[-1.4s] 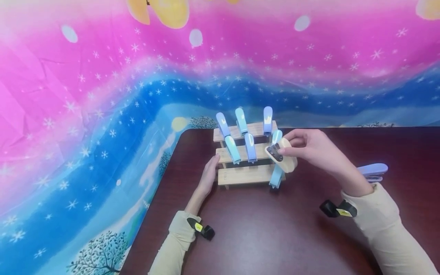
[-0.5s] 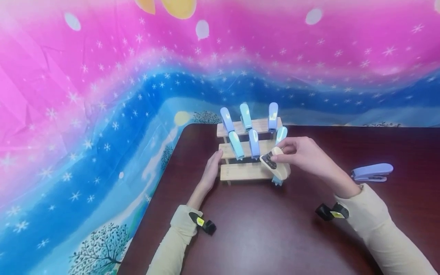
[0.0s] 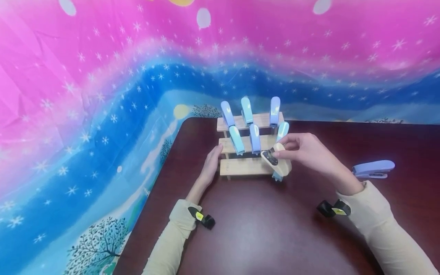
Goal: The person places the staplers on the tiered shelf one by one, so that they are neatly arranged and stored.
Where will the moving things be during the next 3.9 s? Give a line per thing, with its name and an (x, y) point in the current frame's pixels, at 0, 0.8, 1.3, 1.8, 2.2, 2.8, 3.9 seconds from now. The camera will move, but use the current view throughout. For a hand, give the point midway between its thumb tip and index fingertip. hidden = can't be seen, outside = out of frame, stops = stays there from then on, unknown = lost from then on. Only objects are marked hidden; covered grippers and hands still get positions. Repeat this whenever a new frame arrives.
cream stapler: (276, 161) (273, 162) (265, 165) (262, 166) (262, 164) stops
right hand: (277, 152) (273, 152) (264, 156) (259, 159) (259, 155) (273, 136) (274, 144)

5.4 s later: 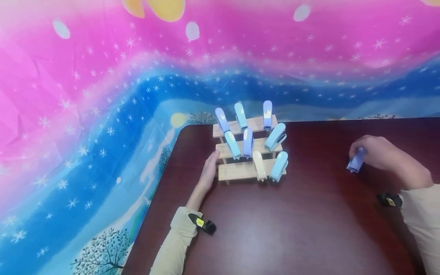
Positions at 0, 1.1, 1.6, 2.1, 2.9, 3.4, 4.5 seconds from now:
lavender stapler: (357, 160) (342, 158) (342, 158) (337, 156) (325, 141) (308, 134) (276, 143)
right hand: (364, 156) (344, 147) (342, 149) (339, 148) (331, 128) (314, 120) (281, 130)

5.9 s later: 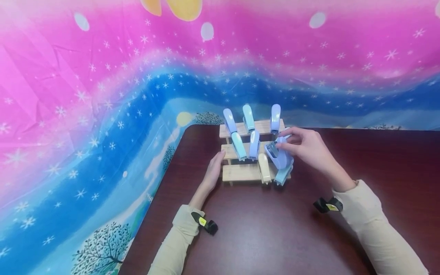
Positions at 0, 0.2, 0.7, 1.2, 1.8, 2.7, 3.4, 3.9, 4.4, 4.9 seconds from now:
lavender stapler: (278, 154) (277, 154) (271, 157) (270, 158) (270, 157) (270, 157) (270, 159) (268, 159) (256, 163) (251, 169)
right hand: (280, 141) (279, 141) (274, 145) (273, 146) (274, 146) (273, 147) (274, 148) (272, 147) (256, 152) (248, 158)

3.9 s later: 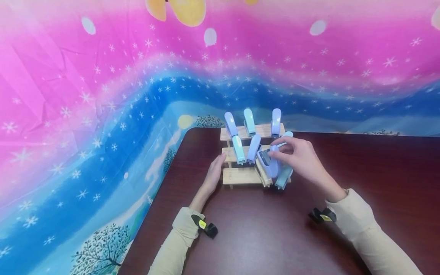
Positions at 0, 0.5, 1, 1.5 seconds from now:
lavender stapler: (269, 162) (257, 167) (252, 173) (248, 176)
right hand: (272, 151) (257, 155) (248, 161) (245, 164)

